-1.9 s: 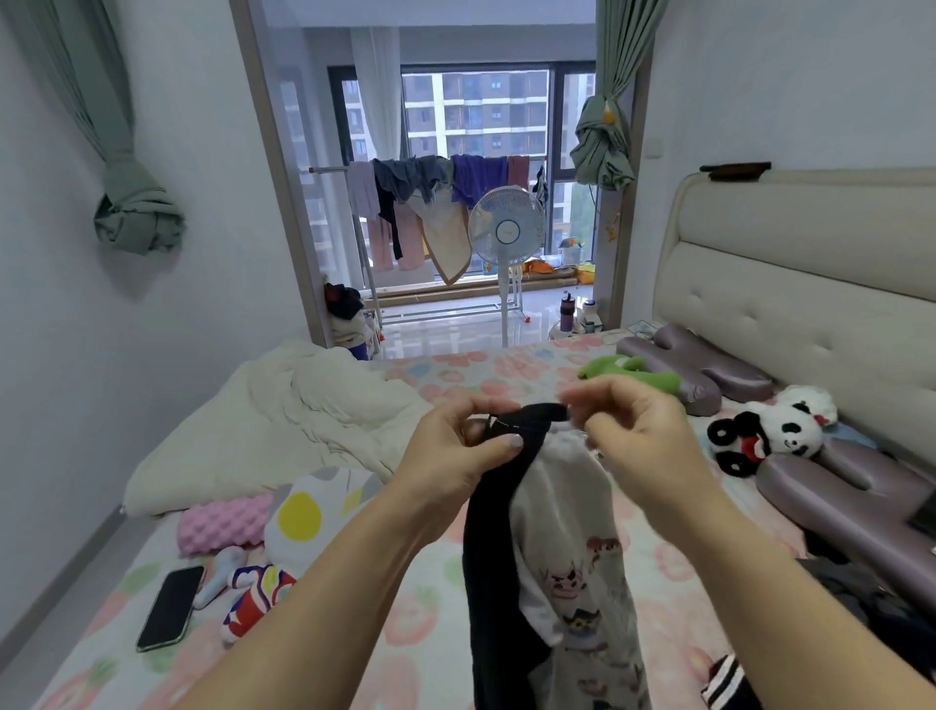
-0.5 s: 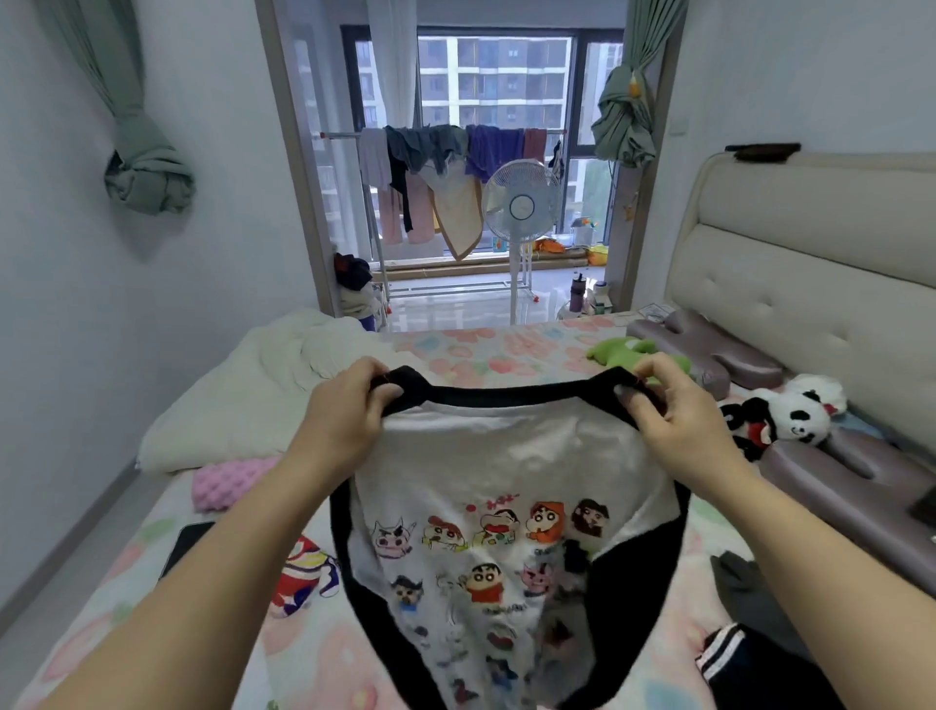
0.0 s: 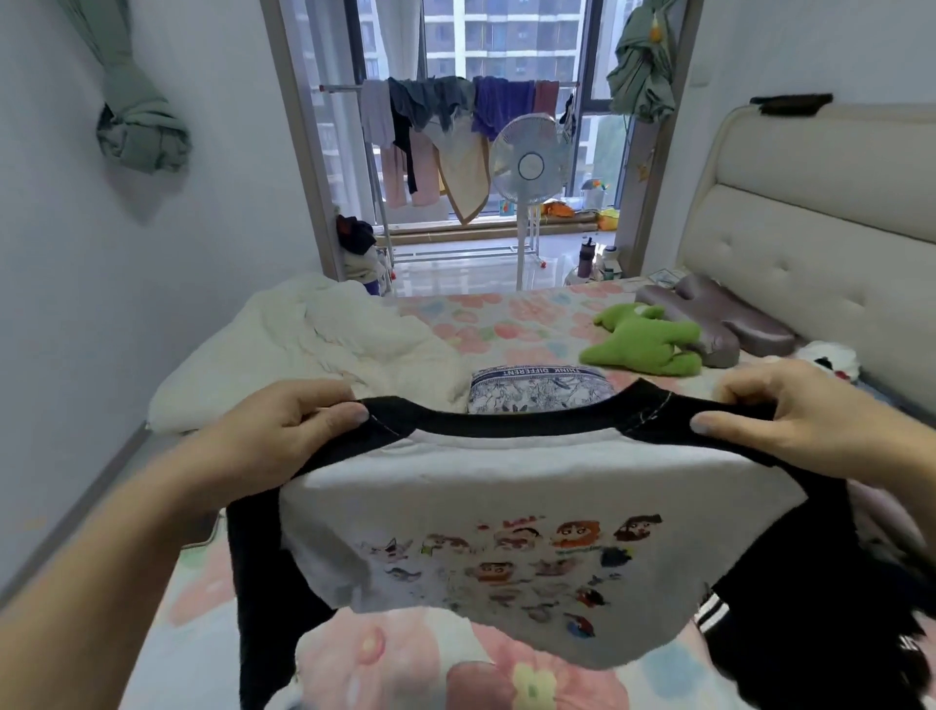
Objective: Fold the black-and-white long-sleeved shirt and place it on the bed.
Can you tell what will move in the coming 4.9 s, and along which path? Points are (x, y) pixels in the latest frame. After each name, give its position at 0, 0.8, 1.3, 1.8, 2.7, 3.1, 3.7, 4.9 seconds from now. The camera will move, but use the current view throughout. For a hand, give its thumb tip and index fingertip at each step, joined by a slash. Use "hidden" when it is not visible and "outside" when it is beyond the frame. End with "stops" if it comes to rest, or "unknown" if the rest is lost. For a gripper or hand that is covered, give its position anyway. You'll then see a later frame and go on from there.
black-and-white long-sleeved cartoon shirt: (500, 564) (499, 665) (502, 648) (503, 657) (501, 654) (500, 658) (472, 656) (441, 643)
left hand: (375, 404)/(336, 443) (411, 556)/(401, 564) (460, 571)/(453, 549) (445, 622)/(430, 596) outside outside outside (256, 654)/(247, 637)
right hand: (678, 419)/(730, 439) (579, 545)/(591, 548) (512, 565)/(519, 538) (568, 603)/(574, 575) (649, 689)/(672, 642) outside (391, 654)/(388, 628) (328, 601)/(333, 584)

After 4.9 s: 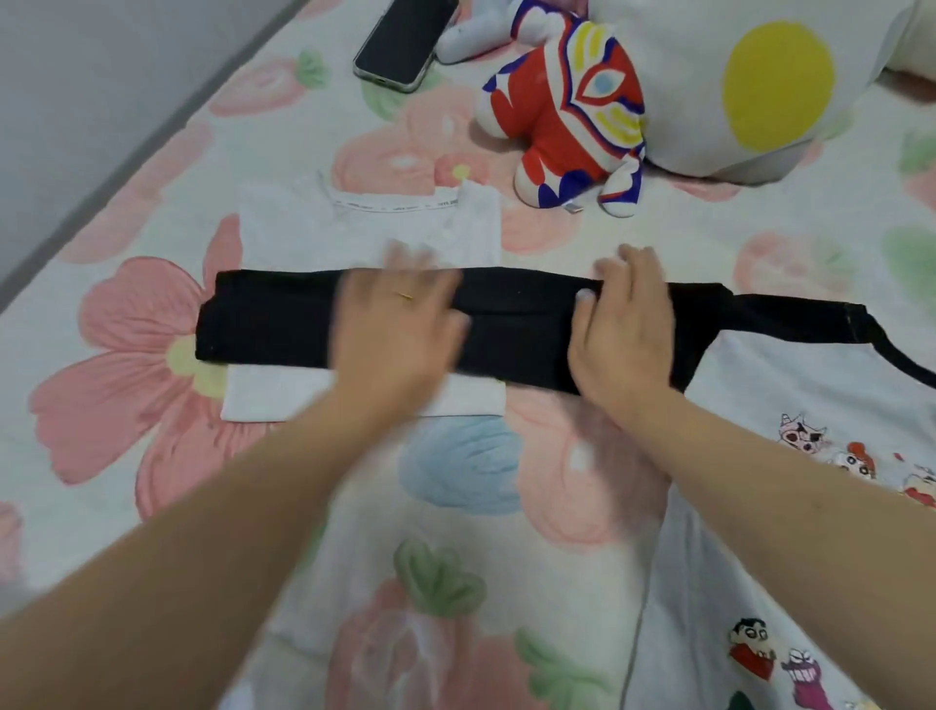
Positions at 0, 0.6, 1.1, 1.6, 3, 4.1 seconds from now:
black-and-white long-sleeved cartoon shirt: (870, 542) (845, 517) (746, 491) (797, 508) (869, 567) (899, 567)
left hand: (452, 307)/(440, 270) (344, 290)/(283, 240) (241, 330)/(230, 341) (214, 309)/(217, 338) (229, 294)/(200, 277) (568, 367)/(571, 311)
right hand: (589, 291)/(602, 268) (553, 334)/(577, 275) (555, 332)/(578, 276) (568, 319)/(581, 273) (615, 427)/(612, 411) (586, 323)/(590, 267)

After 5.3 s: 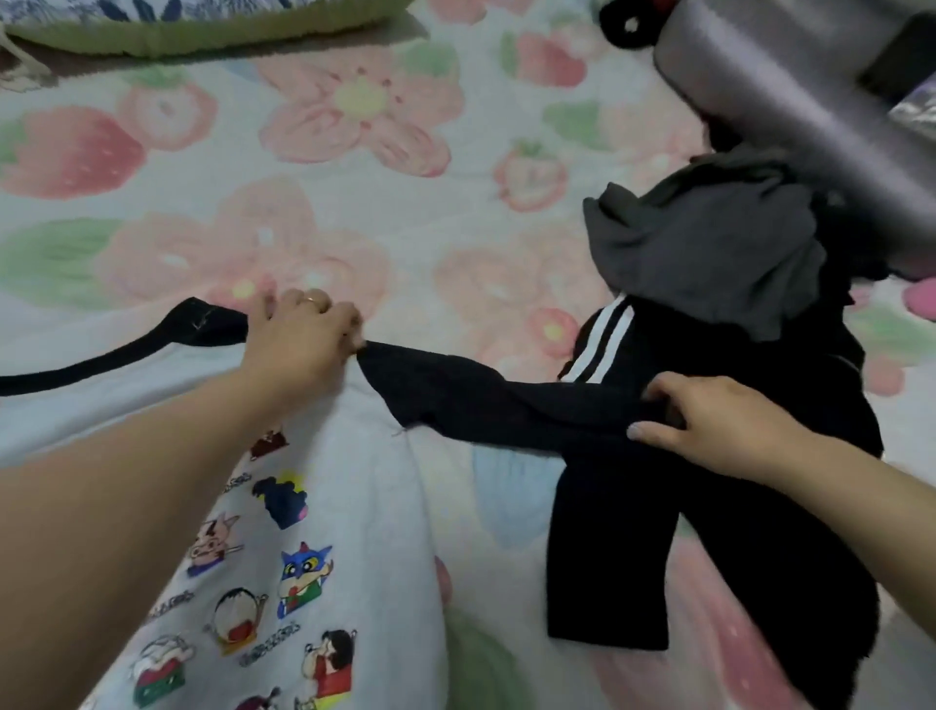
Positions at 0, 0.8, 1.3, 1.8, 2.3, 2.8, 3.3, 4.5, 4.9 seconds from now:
black-and-white long-sleeved cartoon shirt: (168, 571) (159, 599) (162, 592) (145, 602) (135, 608) (143, 605) (159, 600) (109, 640) (99, 652)
left hand: (357, 326)/(348, 323) (327, 321)/(303, 322) (319, 302)/(298, 299) (258, 303)/(228, 299) (207, 261)/(188, 275) (211, 401)/(195, 361) (93, 479)/(54, 412) outside outside
right hand: (620, 432)/(639, 410) (644, 355)/(664, 360) (811, 226)/(809, 198) (653, 325)/(650, 304) (652, 242)/(664, 246) (250, 420)/(240, 367) (315, 361)/(332, 300) outside (583, 692)/(574, 646)

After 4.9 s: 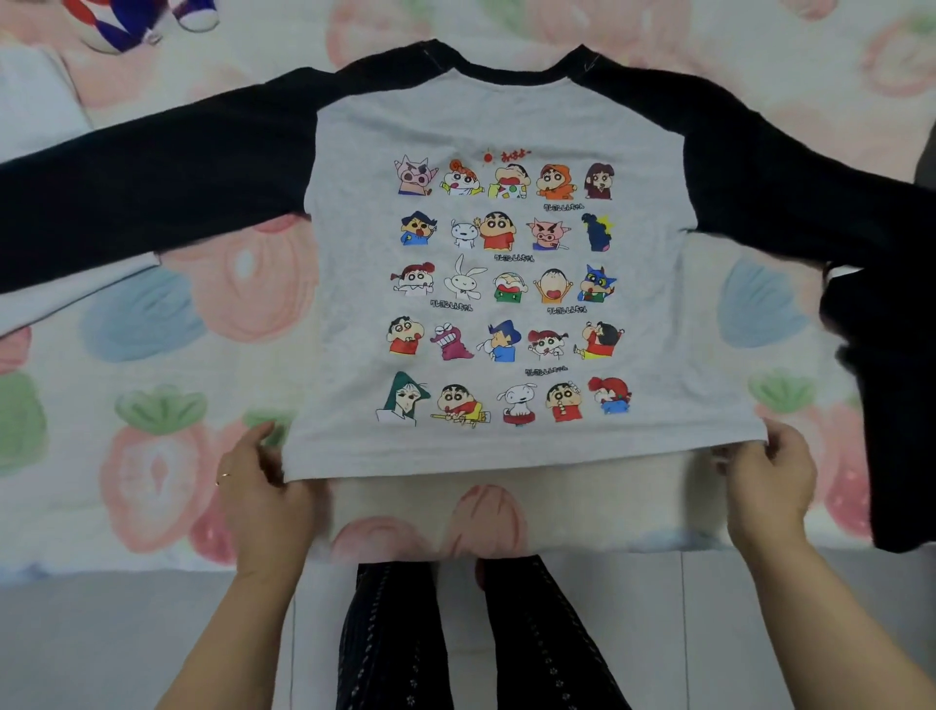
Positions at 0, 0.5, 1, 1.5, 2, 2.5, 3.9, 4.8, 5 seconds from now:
black-and-white long-sleeved cartoon shirt: (502, 255) (502, 262) (494, 282) (493, 283) (495, 286) (496, 282) (493, 296) (474, 230) (473, 226)
left hand: (300, 456)/(273, 423) (286, 476)/(273, 430) (308, 516)/(272, 421) (407, 305)/(390, 250) (424, 320)/(406, 272) (401, 431)/(357, 396) (388, 105)/(353, 72) outside outside
right hand: (739, 437)/(739, 417) (730, 476)/(739, 462) (721, 533)/(709, 496) (575, 315)/(589, 266) (590, 334)/(604, 286) (631, 431)/(658, 395) (629, 147)/(644, 126) outside/(587, 1) outside

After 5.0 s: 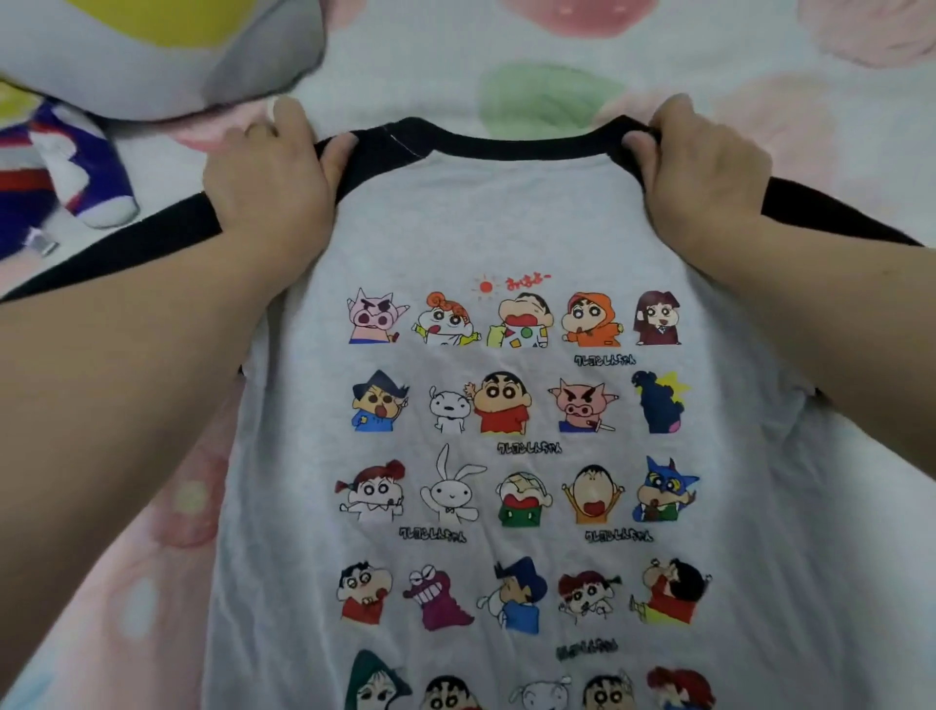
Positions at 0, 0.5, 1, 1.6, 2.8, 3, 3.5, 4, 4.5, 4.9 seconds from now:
black-and-white long-sleeved cartoon shirt: (509, 439) (511, 441) (515, 448) (519, 473) (542, 483) (532, 470) outside (519, 491) (507, 450) (511, 456)
left hand: (337, 123)/(271, 114) (288, 342)/(239, 269) (356, 597)/(323, 510) outside/(223, 649) outside outside outside (277, 264)/(293, 281) (186, 232)/(174, 234) (493, 295)/(466, 217)
right hand: (641, 119)/(675, 118) (709, 332)/(738, 264) (718, 566)/(743, 484) outside/(814, 636) outside outside outside (803, 492)/(804, 424) (760, 405)/(811, 358) (774, 380)/(805, 368)

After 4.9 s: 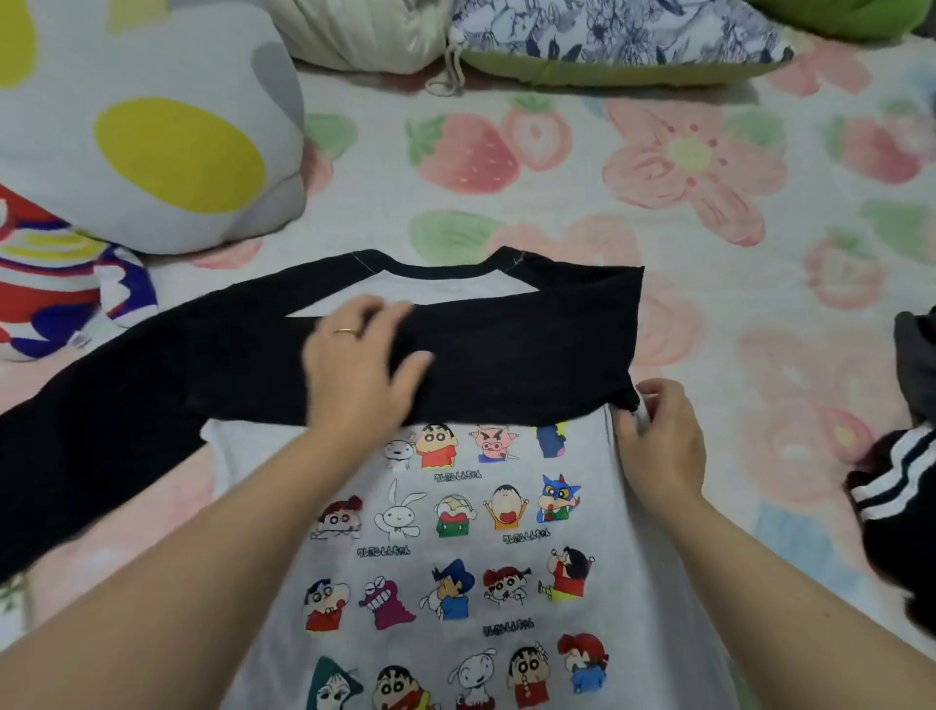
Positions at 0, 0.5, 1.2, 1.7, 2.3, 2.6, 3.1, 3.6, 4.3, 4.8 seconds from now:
black-and-white long-sleeved cartoon shirt: (446, 471) (437, 473) (452, 462) (439, 469) (398, 470) (351, 495) (298, 514) (402, 477) (366, 468) (445, 472)
left hand: (421, 353)/(400, 305) (628, 282)/(603, 282) (495, 356)/(481, 323) (433, 388)/(411, 331) outside outside outside outside (200, 464)/(128, 342) (365, 379)/(337, 330)
right hand: (620, 398)/(639, 389) (649, 420)/(648, 414) (530, 361)/(527, 324) (428, 369)/(433, 318) (239, 413)/(261, 346) (109, 466)/(110, 393) (96, 486)/(130, 407) (69, 534)/(47, 439) (177, 329)/(172, 340) (640, 318)/(638, 326)

